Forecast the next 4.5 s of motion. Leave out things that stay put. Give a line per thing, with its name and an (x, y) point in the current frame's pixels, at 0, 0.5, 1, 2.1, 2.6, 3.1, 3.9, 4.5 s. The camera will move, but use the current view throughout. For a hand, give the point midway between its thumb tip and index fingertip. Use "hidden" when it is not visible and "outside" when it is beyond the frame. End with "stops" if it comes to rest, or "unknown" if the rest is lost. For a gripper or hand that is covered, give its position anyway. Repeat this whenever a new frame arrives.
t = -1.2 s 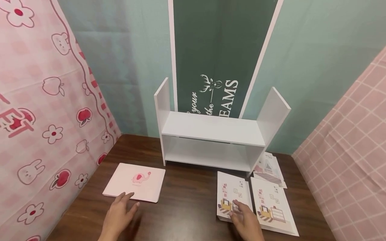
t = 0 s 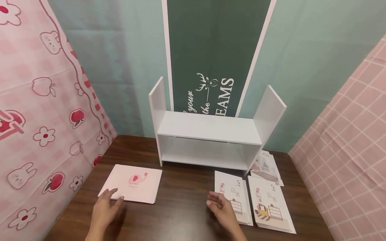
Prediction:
pink elephant notebook stack: (131, 183) (131, 183) (131, 183) (131, 183) (132, 184) (132, 187) (135, 189) (151, 192)
left hand: (120, 196) (116, 196) (110, 195) (102, 193) (104, 195) (104, 199) (105, 202) (120, 207)
right hand: (212, 200) (201, 203) (187, 203) (165, 200) (162, 198) (161, 198) (167, 199) (179, 202)

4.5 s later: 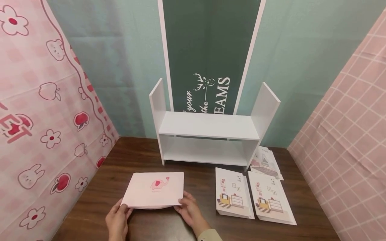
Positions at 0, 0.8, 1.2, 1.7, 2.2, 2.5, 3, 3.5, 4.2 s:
pink elephant notebook stack: (154, 189) (169, 190) (177, 189) (188, 187) (194, 186) (198, 185) (202, 180) (202, 174) (204, 166)
left hand: (124, 205) (141, 202) (151, 201) (160, 199) (168, 199) (172, 199) (174, 194) (173, 187) (173, 178)
right hand: (181, 198) (198, 203) (207, 200) (217, 199) (224, 196) (228, 195) (233, 192) (235, 187) (237, 177)

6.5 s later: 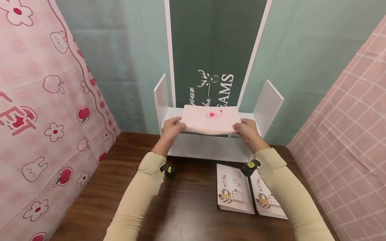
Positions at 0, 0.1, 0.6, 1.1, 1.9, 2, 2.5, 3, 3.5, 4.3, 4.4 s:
left hand: (186, 121) (187, 122) (189, 119) (188, 120) (189, 128) (189, 130) (192, 140) (197, 156) (200, 171) (208, 185) (208, 186)
right hand: (240, 125) (241, 125) (242, 121) (242, 119) (237, 128) (237, 131) (238, 142) (240, 158) (241, 173) (241, 189) (242, 191)

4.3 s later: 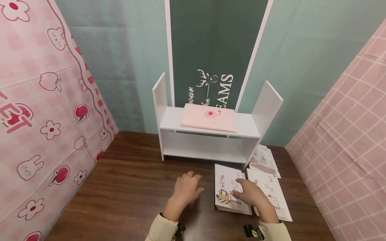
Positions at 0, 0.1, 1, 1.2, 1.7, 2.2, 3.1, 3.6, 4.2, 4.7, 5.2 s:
white illustrated notebook stack: (232, 188) (232, 188) (232, 188) (232, 188) (231, 187) (228, 188) (223, 189) (221, 191) (221, 188) (219, 188) (210, 179)
left hand: (206, 185) (206, 187) (216, 205) (218, 204) (221, 206) (216, 208) (212, 205) (210, 203) (208, 203) (206, 203) (196, 195)
right hand: (239, 190) (240, 192) (245, 205) (248, 210) (247, 214) (245, 217) (245, 213) (241, 214) (239, 210) (239, 209) (233, 201)

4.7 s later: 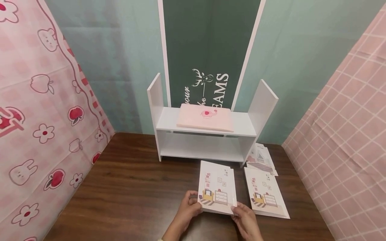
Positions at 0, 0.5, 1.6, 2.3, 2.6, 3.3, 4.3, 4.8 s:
white illustrated notebook stack: (217, 187) (207, 179) (188, 162) (181, 152) (180, 150) (177, 145) stops
left hand: (204, 203) (194, 196) (175, 176) (168, 163) (168, 158) (166, 153) (165, 154) (167, 163)
right hand: (236, 208) (231, 200) (210, 181) (201, 171) (198, 168) (195, 162) (192, 164) (193, 170)

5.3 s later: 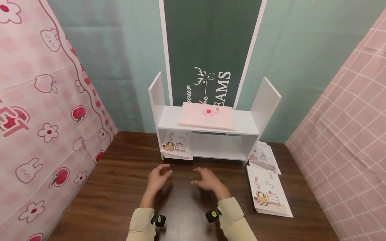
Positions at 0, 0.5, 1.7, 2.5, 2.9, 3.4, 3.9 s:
left hand: (173, 171) (179, 181) (225, 200) (244, 205) (250, 203) (252, 203) (260, 206)
right hand: (197, 179) (202, 183) (243, 187) (264, 189) (277, 193) (291, 200) (289, 208)

